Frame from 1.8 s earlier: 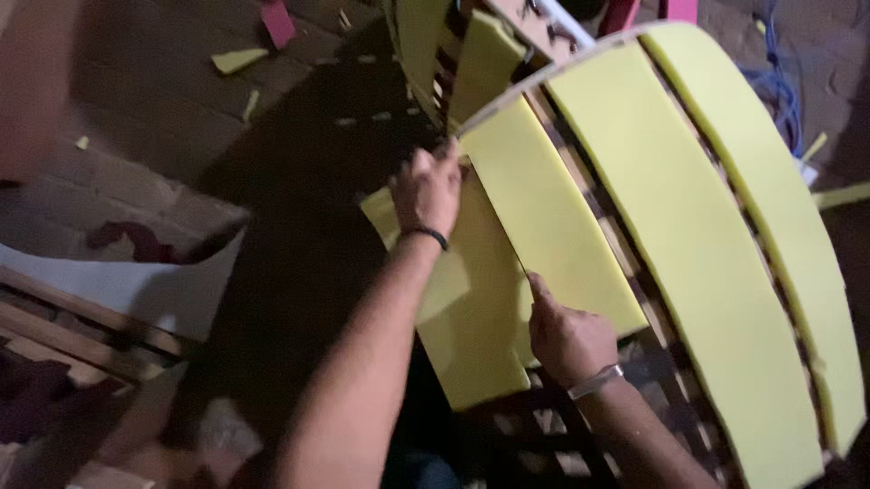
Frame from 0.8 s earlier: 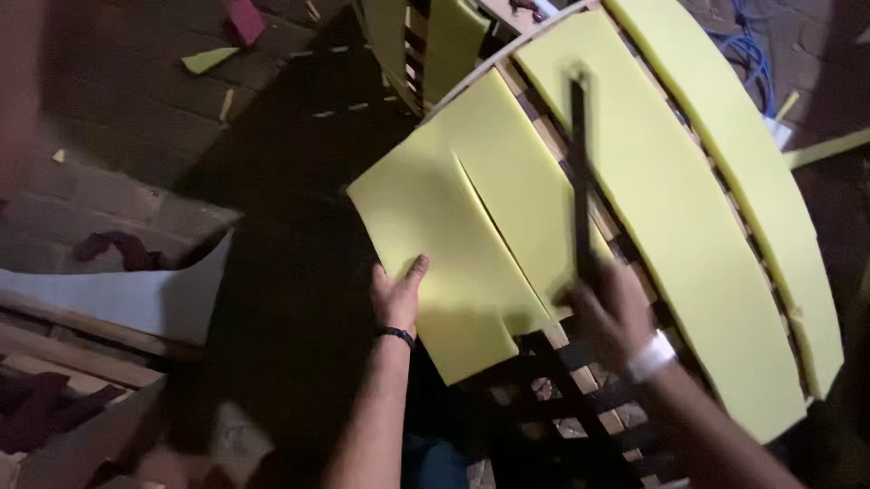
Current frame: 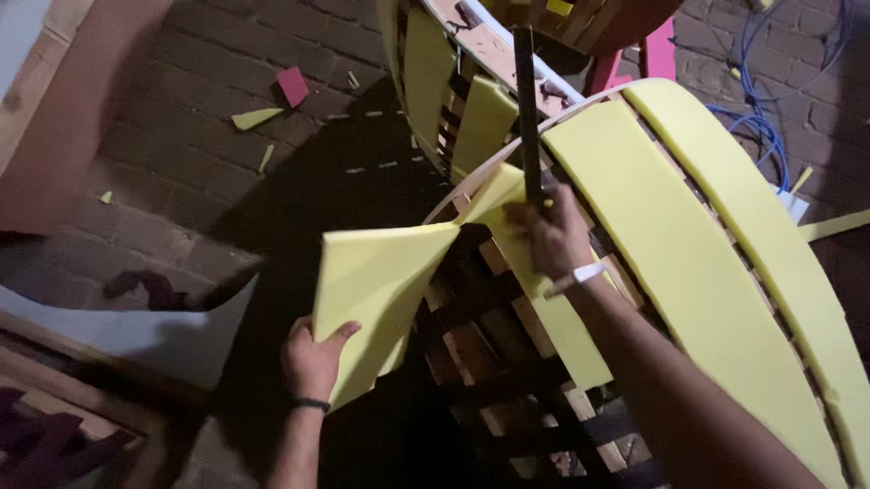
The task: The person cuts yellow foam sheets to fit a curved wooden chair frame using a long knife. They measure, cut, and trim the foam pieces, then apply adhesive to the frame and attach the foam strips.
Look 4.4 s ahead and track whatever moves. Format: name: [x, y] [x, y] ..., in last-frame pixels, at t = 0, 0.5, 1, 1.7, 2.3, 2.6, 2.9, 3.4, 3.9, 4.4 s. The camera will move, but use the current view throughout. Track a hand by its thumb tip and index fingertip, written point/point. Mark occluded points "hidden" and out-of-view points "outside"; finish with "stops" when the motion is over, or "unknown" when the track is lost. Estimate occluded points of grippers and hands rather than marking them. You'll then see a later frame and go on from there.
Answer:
long dark knife blade: [527, 122] [546, 117] [487, 103] outside [746, 480] outside outside [738, 485] outside outside
yellow foam sheet: [377, 302] [243, 327] [323, 335] [577, 441] [601, 447] [594, 449] [597, 449] [615, 466] [616, 456] [619, 436]
yellow foam strip: [541, 265] [543, 264] [531, 276] [540, 246] stops
left hand: [360, 325]/[334, 317] [255, 348]/[231, 363] [324, 366]/[313, 367] [537, 468]/[531, 442] [510, 411]/[504, 405] [508, 417]/[501, 397] [508, 407]/[501, 399] [617, 395]/[631, 345] [636, 403]/[644, 353] [657, 488]/[686, 463]
right hand: [530, 209]/[531, 197] [539, 193]/[543, 183] [497, 176]/[497, 171] outside outside outside outside outside outside outside

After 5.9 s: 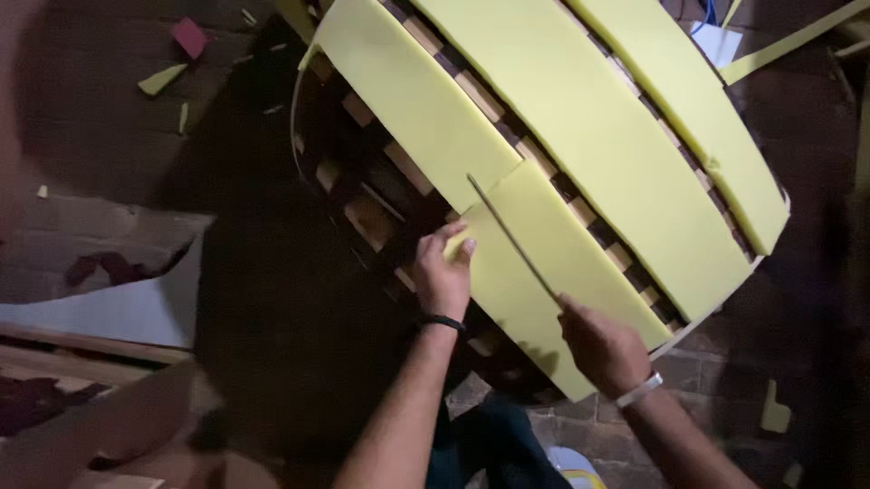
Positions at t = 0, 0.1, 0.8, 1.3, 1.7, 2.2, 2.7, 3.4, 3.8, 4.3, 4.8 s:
long dark knife blade: [517, 244] [525, 273] [525, 268] [592, 344] [659, 431] [584, 182] [580, 158] [522, 120] [550, 139] [571, 129] [565, 133]
yellow foam sheet: [557, 272] [559, 274] [554, 263] [536, 265] [516, 255] [536, 240] [538, 228] [536, 262] [548, 277] [565, 281] [563, 285]
small yellow foam offcut: hidden hidden hidden hidden hidden [498, 311] [396, 356] [414, 377] [417, 363] [433, 301] [442, 313]
left hand: [471, 243]/[461, 223] [469, 243]/[457, 227] [471, 240]/[466, 223] [491, 260]/[428, 238] [481, 267]/[436, 254] [477, 294]/[443, 283] [381, 349]/[363, 339] [400, 358]/[386, 352] [395, 299]/[413, 301] [468, 251]/[463, 198] [476, 265]/[461, 208]
right hand: [564, 323]/[559, 296] [572, 334]/[563, 307] [586, 331]/[577, 310] [644, 401]/[643, 392] outside/[708, 467] [592, 271]/[593, 265] [593, 258]/[586, 253] [516, 213]/[510, 215] [533, 229]/[529, 217] [523, 215]/[527, 218] [517, 217]/[529, 197]

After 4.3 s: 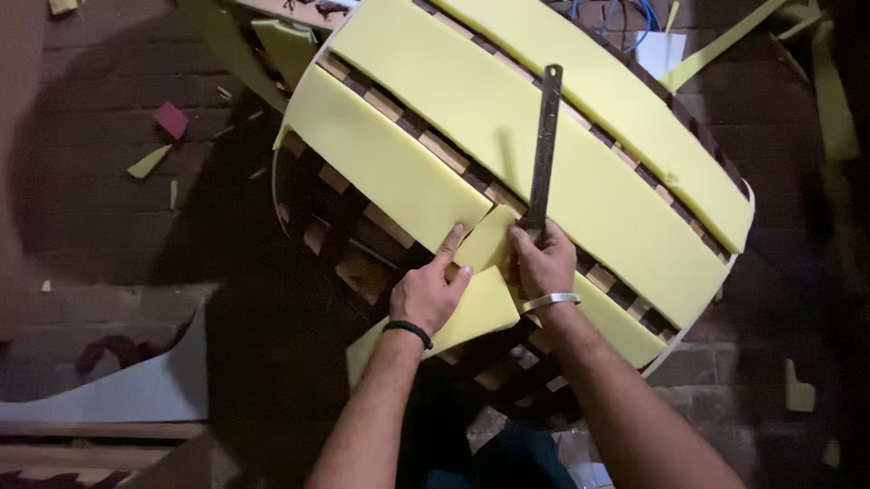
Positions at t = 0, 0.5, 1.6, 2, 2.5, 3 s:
long dark knife blade: [545, 149] [540, 154] [602, 264] [618, 303] [700, 339] [679, 367]
yellow foam sheet: [564, 289] [563, 293] [515, 274] [518, 290] stops
small yellow foam offcut: [442, 323] [452, 333] [471, 365] [476, 435] [492, 482] [497, 456]
left hand: [468, 272]/[457, 224] [478, 284]/[456, 232] [521, 308]/[509, 251] [496, 383]/[486, 373] [511, 439]/[483, 416] [469, 436]/[475, 401]
right hand: [514, 232]/[518, 234] [509, 235]/[517, 215] [578, 326]/[572, 328] [595, 367]/[589, 370] [675, 427]/[662, 403] outside/[655, 418]

